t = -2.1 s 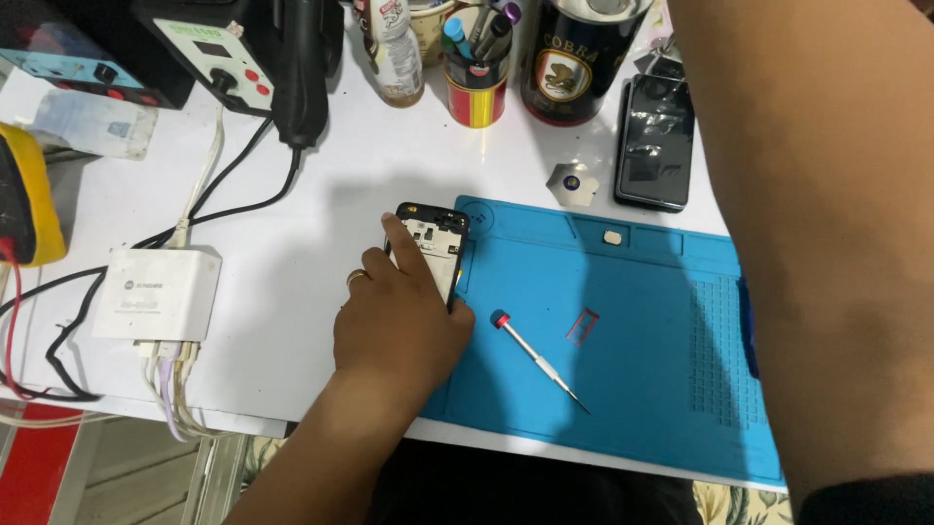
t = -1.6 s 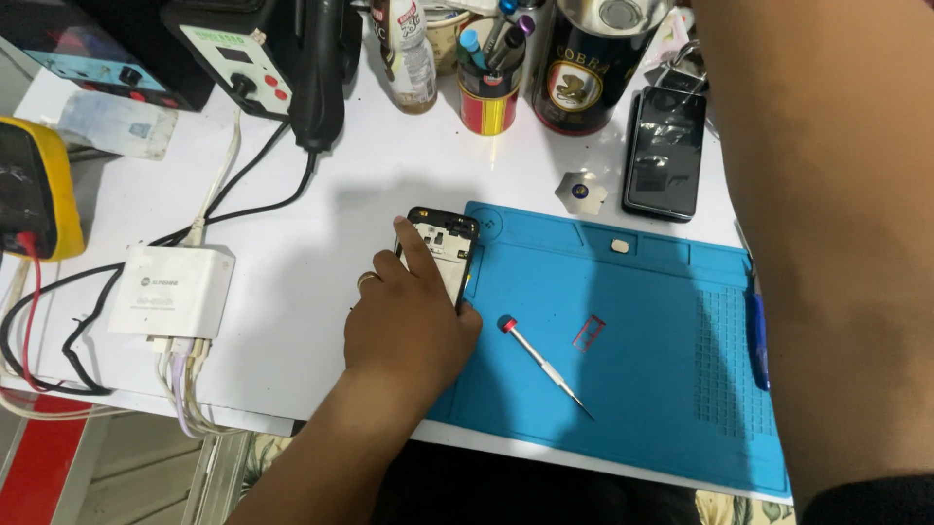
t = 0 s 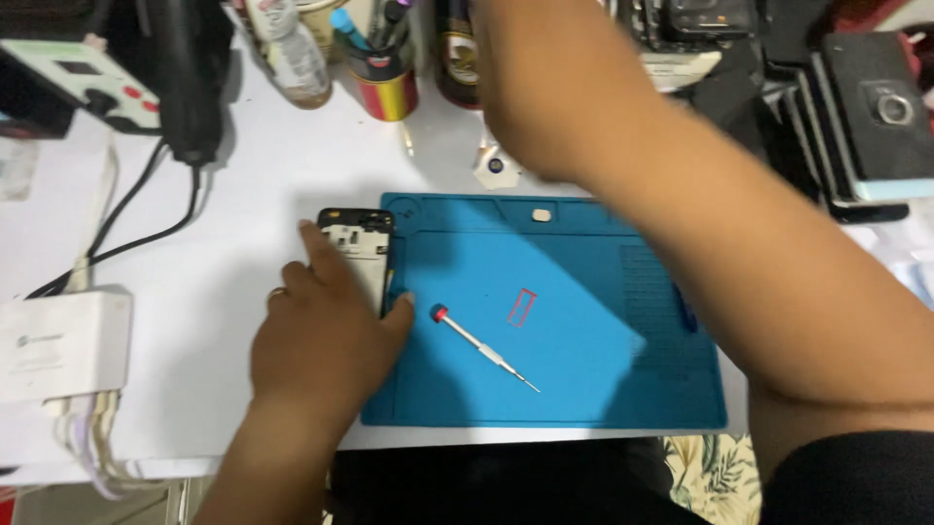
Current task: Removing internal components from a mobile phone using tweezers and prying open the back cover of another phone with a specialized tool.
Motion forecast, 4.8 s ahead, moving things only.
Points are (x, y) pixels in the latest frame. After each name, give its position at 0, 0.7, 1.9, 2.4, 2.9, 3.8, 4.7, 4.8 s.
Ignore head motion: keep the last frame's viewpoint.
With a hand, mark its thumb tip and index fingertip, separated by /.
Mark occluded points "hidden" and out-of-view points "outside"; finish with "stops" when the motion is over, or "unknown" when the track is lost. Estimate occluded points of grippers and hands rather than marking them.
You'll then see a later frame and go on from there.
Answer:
disassembled black phone frame: (355, 270) (344, 299) (344, 299) (344, 299) (344, 299) (351, 270) (381, 237) (412, 217)
light blue smartphone: (576, 114) (576, 114) (560, 261) (537, 296) (553, 315) (591, 262) (618, 239) (630, 229)
left hand: (408, 298)/(295, 226) (438, 199)/(412, 177) (482, 262)/(473, 197) (500, 280)/(510, 263) (547, 288)/(544, 273) (394, 310)/(303, 229) (387, 303)/(339, 171) (395, 285)/(385, 142)
right hand: (540, 103)/(503, 63) (550, 186)/(603, 140) (566, 286)/(514, 214) (551, 283)/(516, 299) (645, 195)/(617, 235) (589, 247)/(565, 226) (625, 227)/(603, 196) (638, 220)/(615, 187)

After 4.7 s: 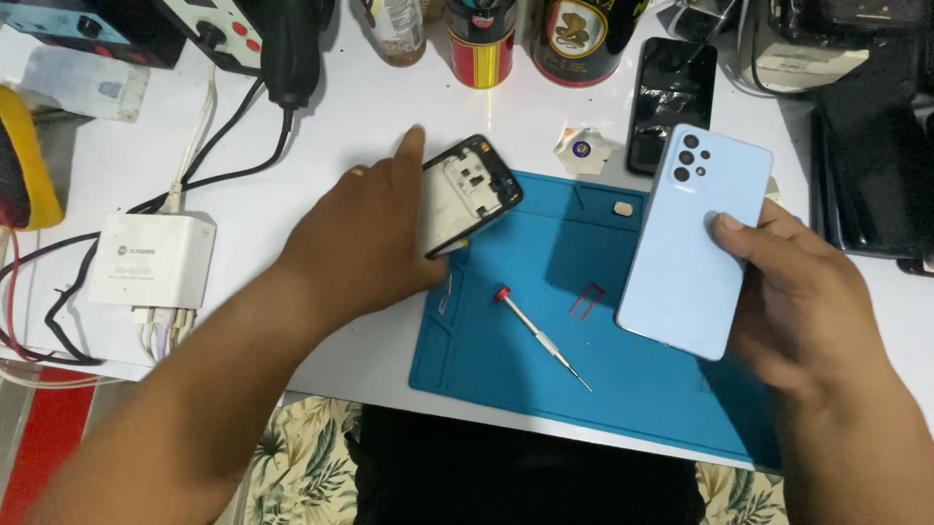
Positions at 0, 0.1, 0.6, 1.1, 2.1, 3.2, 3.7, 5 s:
disassembled black phone frame: (455, 200) (491, 184) (567, 125) (565, 108) stops
light blue smartphone: (695, 242) (711, 233) (715, 222) (688, 244) (657, 261) (633, 264) (593, 223) (504, 150)
left hand: (446, 270)/(419, 128) (457, 252)/(470, 104) (515, 174)/(575, 50) (520, 197)/(564, 97) (475, 238)/(463, 233) (488, 195)/(504, 189) (544, 197)/(558, 200) (465, 125)/(485, 127)
right hand: (720, 226)/(697, 190) (738, 220)/(713, 181) (748, 208)/(721, 171) (720, 225)/(689, 188) (683, 236)/(655, 209) (660, 240)/(629, 217) (633, 245)/(618, 166) (597, 308)/(597, 291)

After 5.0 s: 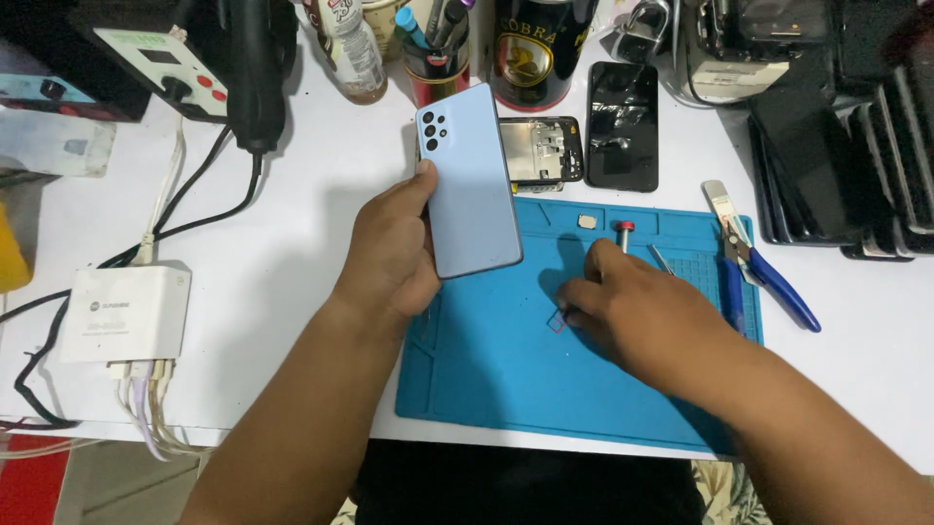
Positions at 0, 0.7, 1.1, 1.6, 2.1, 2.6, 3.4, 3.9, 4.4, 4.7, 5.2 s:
light blue smartphone: (468, 181) (484, 189) (557, 257) (554, 252) (558, 261) (517, 206) (520, 315) (513, 266) (513, 261) stops
red SIM tray: (559, 319) (529, 146) stops
metal tweezers: (661, 261) (661, 261) (710, 322) (668, 205) stops
metal SIM ejector pin: hidden hidden hidden hidden hidden (580, 245) (554, 378) (611, 253) (578, 291) stops
left hand: (429, 162)/(449, 160) (446, 171)/(466, 168) (523, 216)/(551, 224) (521, 216)/(558, 218) (527, 219)/(560, 228) (523, 221)/(523, 174) (507, 369)/(547, 303) (537, 325)/(527, 214) (531, 308)/(523, 214) (529, 300)/(520, 210) (528, 307)/(518, 205)
right hand: (571, 323)/(571, 306) (584, 157)/(584, 151) (633, 258)/(647, 250) (650, 227)/(678, 232) (571, 269)/(553, 238) (598, 246)/(597, 258) (561, 360)/(562, 362) (625, 246)/(605, 215) (597, 290)/(613, 270) (593, 294)/(606, 275) (592, 293)/(606, 275)

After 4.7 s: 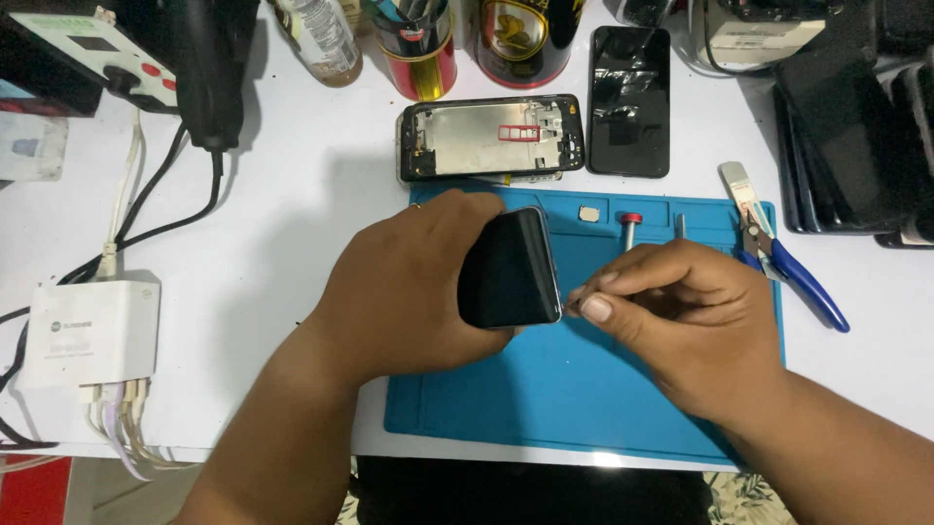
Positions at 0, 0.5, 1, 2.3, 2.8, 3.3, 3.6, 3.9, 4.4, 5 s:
light blue smartphone: (496, 270) (496, 268) (496, 268) (516, 294) (513, 291) (520, 293) (518, 294) (517, 292) (515, 287) (523, 286)
metal SIM ejector pin: (572, 305) (571, 304) (567, 305) (599, 347) (596, 344) (597, 315) (597, 311) (595, 310) (585, 300) (600, 300)
left hand: (519, 317)/(506, 214) (518, 324)/(504, 208) (509, 319)/(501, 211) (535, 344)/(534, 231) (534, 341)/(531, 231) (538, 343)/(538, 236) (541, 347)/(537, 234) (536, 344)/(534, 232) (529, 336)/(525, 230) (529, 336)/(537, 222)
right hand: (591, 314)/(607, 293) (590, 313)/(606, 293) (582, 312)/(594, 298) (611, 360)/(618, 334) (625, 352)/(632, 339) (617, 332)/(631, 316) (619, 323)/(634, 311) (615, 320)/(632, 312) (598, 309)/(609, 300) (623, 302)/(633, 300)

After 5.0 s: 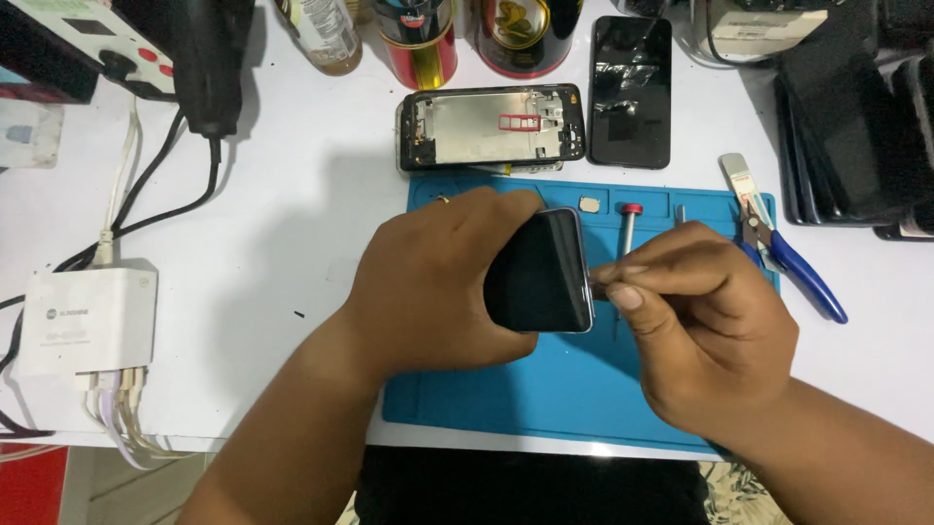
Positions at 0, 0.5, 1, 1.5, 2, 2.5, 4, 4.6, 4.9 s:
light blue smartphone: (524, 273) (502, 275) (507, 277) (506, 270) (501, 261) (506, 239) (517, 273) (490, 242) (485, 233)
metal SIM ejector pin: (601, 286) (600, 327) (592, 334) (582, 325) (572, 299) (578, 264) hidden hidden hidden
pale SIM tray with card: hidden hidden hidden hidden hidden hidden (574, 288) (582, 265) (557, 283)
left hand: (529, 324)/(539, 208) (521, 335)/(528, 214) (533, 324)/(531, 219) (527, 321)/(529, 212) (512, 300)/(510, 204) (517, 291)/(501, 181) (504, 306)/(521, 229) (493, 285)/(487, 188) (482, 272)/(473, 189)
right hand: (625, 287)/(635, 285) (624, 344)/(636, 325) (604, 355)/(621, 333) (592, 339)/(609, 325) (582, 315)/(593, 301) (602, 257)/(614, 257) (590, 303)/(598, 313) (611, 275)/(617, 292) (586, 297)/(593, 295)

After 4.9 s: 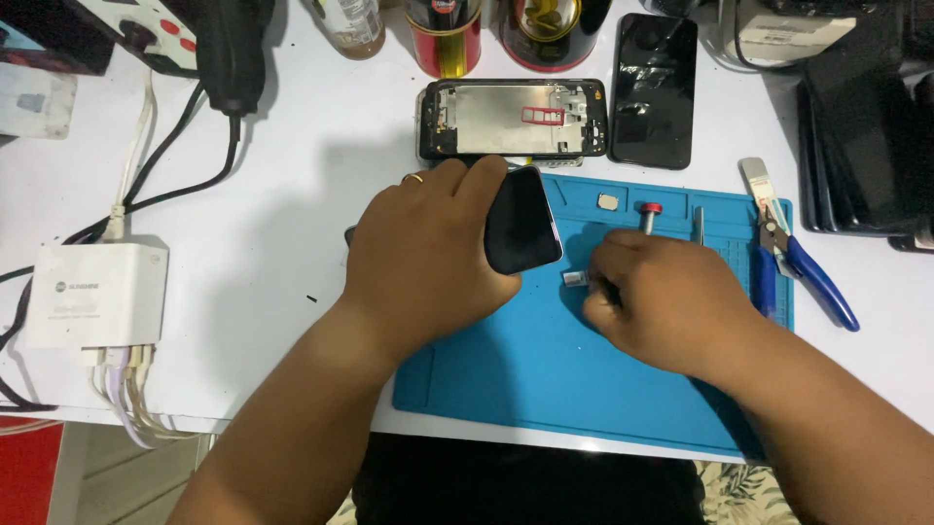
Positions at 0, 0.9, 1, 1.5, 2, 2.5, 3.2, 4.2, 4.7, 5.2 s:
light blue smartphone: (508, 225) (487, 207) (489, 211) (491, 213) (508, 226) (526, 261) (555, 327) (532, 290) (530, 285) (527, 276)
pale SIM tray with card: (575, 279) (564, 212) (556, 219) (548, 240) (567, 227) (567, 227) (567, 227) hidden hidden hidden
left hand: (502, 264)/(498, 180) (481, 254)/(465, 166) (483, 258)/(468, 169) (482, 261)/(467, 184) (506, 276)/(500, 190) (553, 326)/(540, 226) (600, 292)/(615, 315) (567, 246)/(547, 219) (565, 245)/(544, 218) (556, 233)/(542, 209)
right hand: (602, 294)/(609, 292) (580, 216)/(577, 215) (577, 229)/(569, 226) (558, 248)/(562, 234) (619, 197)/(623, 195) (613, 281)/(603, 200) (609, 229)/(585, 224) (630, 179)/(619, 149) (609, 162)/(594, 150) (607, 163)/(586, 144)

